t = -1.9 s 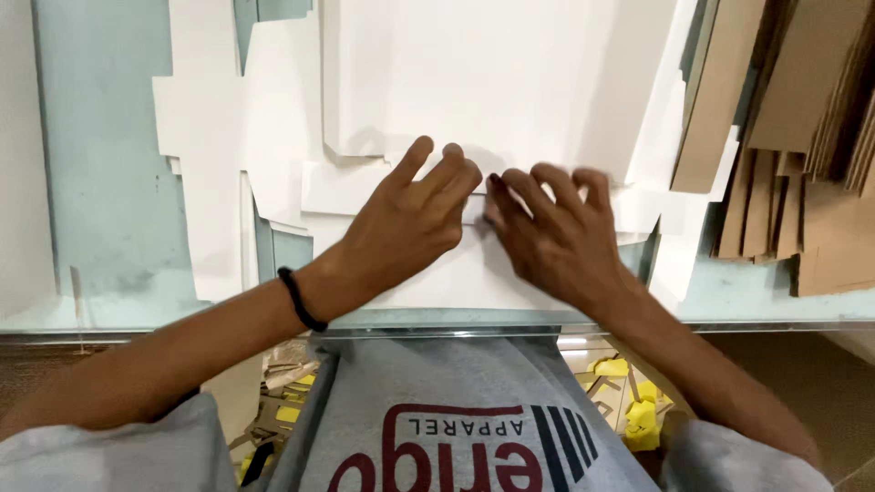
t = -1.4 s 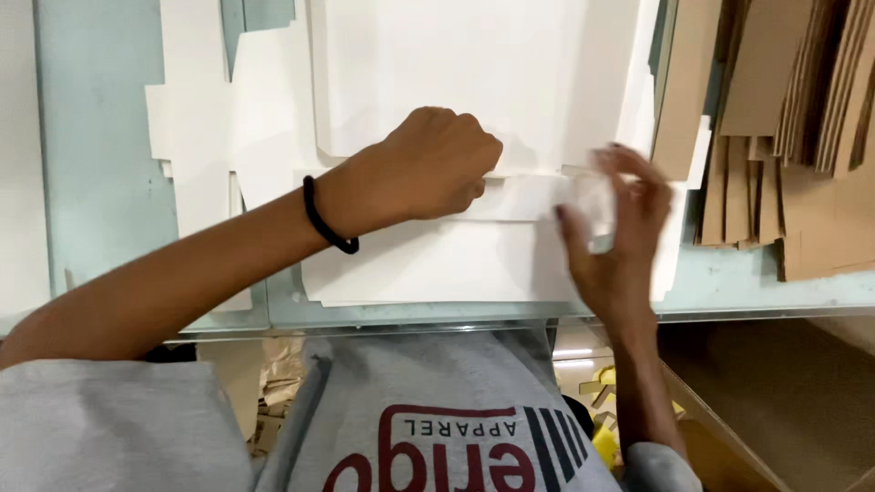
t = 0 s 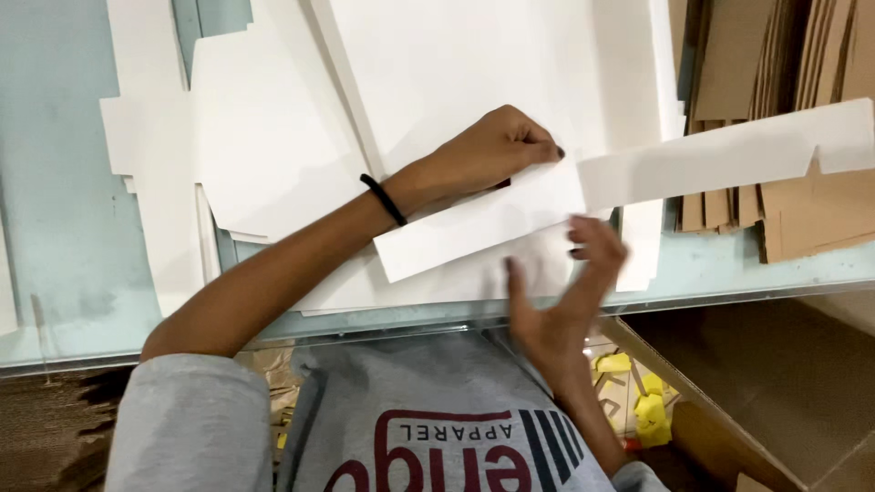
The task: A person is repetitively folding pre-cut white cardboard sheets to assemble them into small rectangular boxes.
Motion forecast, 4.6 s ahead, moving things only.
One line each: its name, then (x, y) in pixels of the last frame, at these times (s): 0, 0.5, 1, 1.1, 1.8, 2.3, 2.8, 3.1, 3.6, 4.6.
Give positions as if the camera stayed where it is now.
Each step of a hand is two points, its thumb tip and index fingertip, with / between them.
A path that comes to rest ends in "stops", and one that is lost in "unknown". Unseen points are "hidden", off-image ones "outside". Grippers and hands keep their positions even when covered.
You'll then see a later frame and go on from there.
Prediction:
creased white cardboard box blank: (485, 71) (489, 57) (496, 39) (490, 29) outside (391, 31) (413, 22) (414, 23) outside (419, 35)
left hand: (552, 154)/(553, 176) (576, 150)/(585, 161) (586, 185)/(605, 159) (602, 205)/(618, 169) (21, 49)/outside (322, 225)/(325, 204) (389, 319)/(348, 203) (370, 207)/(361, 192) (415, 220)/(418, 181) (410, 216)/(391, 166)
right hand: (512, 251)/(577, 213) (577, 213)/(614, 197) (562, 205)/(616, 179) (565, 202)/(610, 173) unknown

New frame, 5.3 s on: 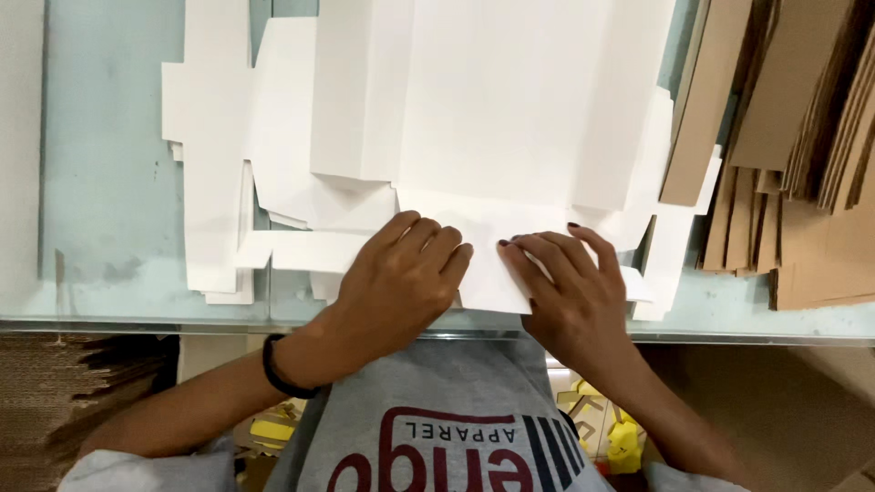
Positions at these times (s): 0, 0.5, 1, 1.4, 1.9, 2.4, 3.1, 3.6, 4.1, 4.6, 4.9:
creased white cardboard box blank: (492, 89) (488, 91) (488, 94) (492, 91) (492, 83) (495, 88) (528, 86) (527, 64) (529, 48) (525, 18) outside
left hand: (450, 268)/(458, 255) (454, 251)/(448, 234) (460, 255)/(453, 239) (465, 243)/(458, 219) (467, 196)/(473, 193) (467, 229)/(460, 206) (577, 189)/(543, 211) (589, 153)/(560, 182) (617, 128)/(608, 161) (625, 157)/(629, 159) outside
right hand: (532, 274)/(507, 250) (515, 266)/(496, 242) (505, 252)/(497, 249) (505, 246)/(495, 233) (509, 207)/(513, 195) (499, 250)/(498, 216) (611, 238)/(618, 240) (647, 214)/(658, 190) (571, 211)/(598, 197) (648, 173)/(703, 179) (566, 138)/(616, 72)

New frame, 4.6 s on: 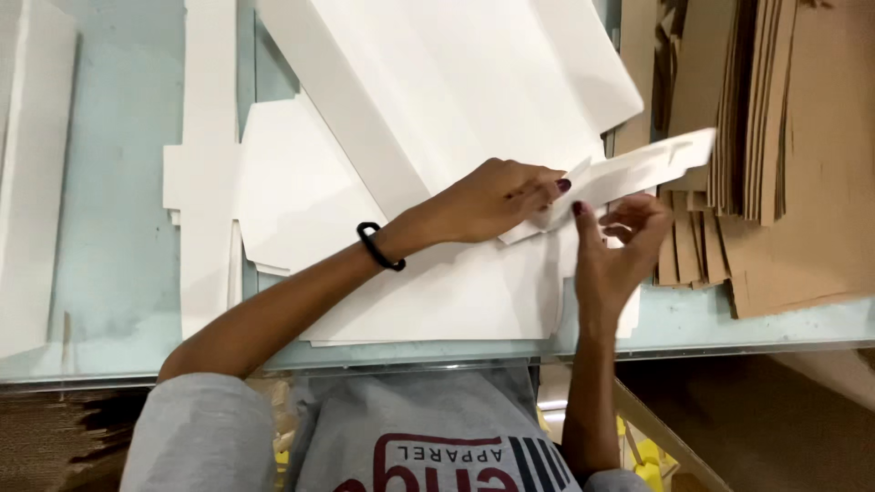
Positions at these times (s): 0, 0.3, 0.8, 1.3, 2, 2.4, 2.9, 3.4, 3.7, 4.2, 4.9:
creased white cardboard box blank: (458, 85) (460, 64) outside outside outside outside outside outside outside outside hidden
left hand: (553, 187)/(563, 189) outside outside (200, 122)/(212, 102) (200, 127)/(215, 110) (189, 124)/(209, 108) (178, 117)/(201, 103) (193, 131)/(211, 114) (199, 133)/(211, 112) (196, 138)/(208, 112) (179, 120)/(202, 110)
right hand: (584, 199)/(629, 200) (496, 175)/(525, 122) (575, 70)/outside unknown

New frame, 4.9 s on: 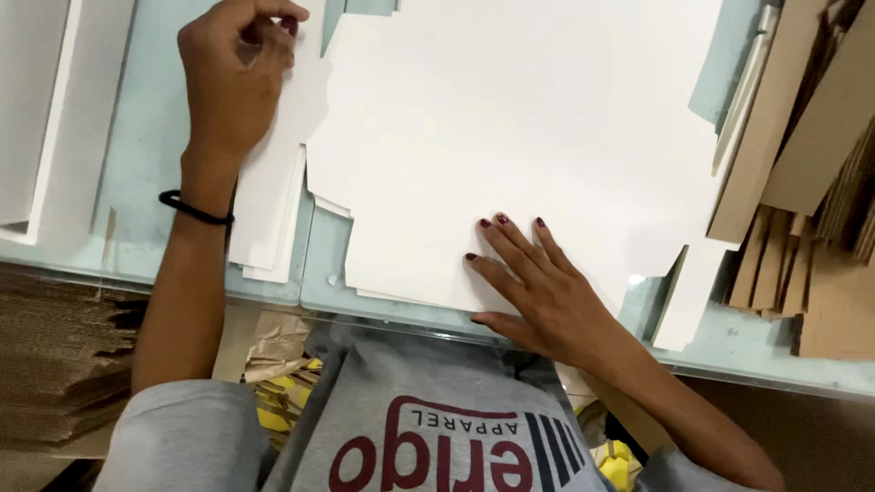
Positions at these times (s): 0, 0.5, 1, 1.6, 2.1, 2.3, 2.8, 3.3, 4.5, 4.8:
flat white die-cut cardboard sheet: (506, 123) (504, 125) (504, 133) (501, 125) (515, 139) (516, 139) (521, 130) (507, 139) (518, 115) (519, 113)
left hand: (274, 26)/(301, 19) (452, 295)/(453, 271) (463, 277)/(456, 274) (428, 307)/(453, 261) (334, 190)/(382, 179) (331, 182)/(384, 181) (389, 140)/(347, 144) (531, 130)/(564, 65) (469, 38)/outside outside
right hand: (471, 318)/(467, 257) (507, 309)/(484, 278) (511, 290)/(487, 274) (605, 332)/(552, 265) (613, 337)/(606, 271) (628, 286)/(633, 255) (647, 211)/(662, 211) (642, 198)/(698, 133) (438, 181)/(458, 83) (603, 167)/(640, 90)

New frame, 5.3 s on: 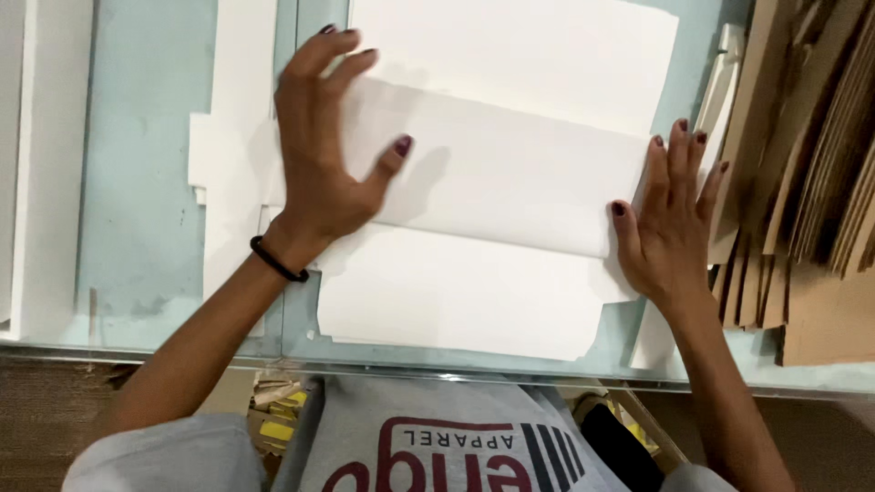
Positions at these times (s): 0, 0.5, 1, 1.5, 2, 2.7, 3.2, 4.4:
flat white die-cut cardboard sheet: (485, 157) (478, 180) (472, 171) stops
left hand: (402, 132)/(373, 64) (423, 252)/(412, 279) (410, 301)/(416, 294) (426, 276)/(464, 214) (440, 250)/(472, 228) (441, 261)/(451, 228) (464, 264)/(479, 225) (434, 248)/(444, 232)
right hand: (616, 202)/(658, 140) (582, 297)/(563, 265) (546, 330)/(528, 306) (542, 292)/(532, 269) (548, 292)/(533, 219) (506, 263)/(491, 250) (558, 271)/(553, 253) (581, 275)/(572, 267)

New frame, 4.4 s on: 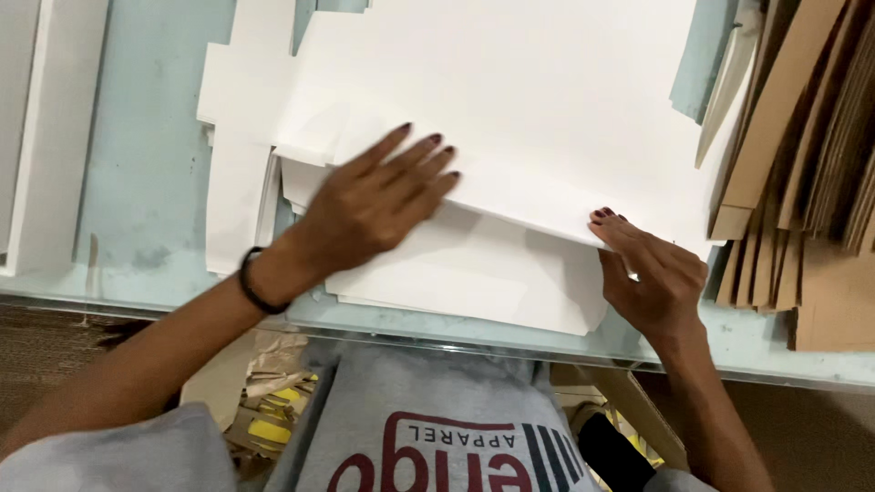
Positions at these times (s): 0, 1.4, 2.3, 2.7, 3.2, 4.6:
left hand: (451, 197)/(461, 180) (438, 198)/(456, 196) (428, 236)/(444, 213) (439, 200)/(469, 148) (455, 178)/(450, 191) (518, 207)/(444, 217)
right hand: (597, 236)/(589, 226) (599, 230)/(589, 222) (516, 252)/(496, 213) (547, 216)/(547, 170) (554, 206)/(556, 223) (585, 238)/(588, 249)

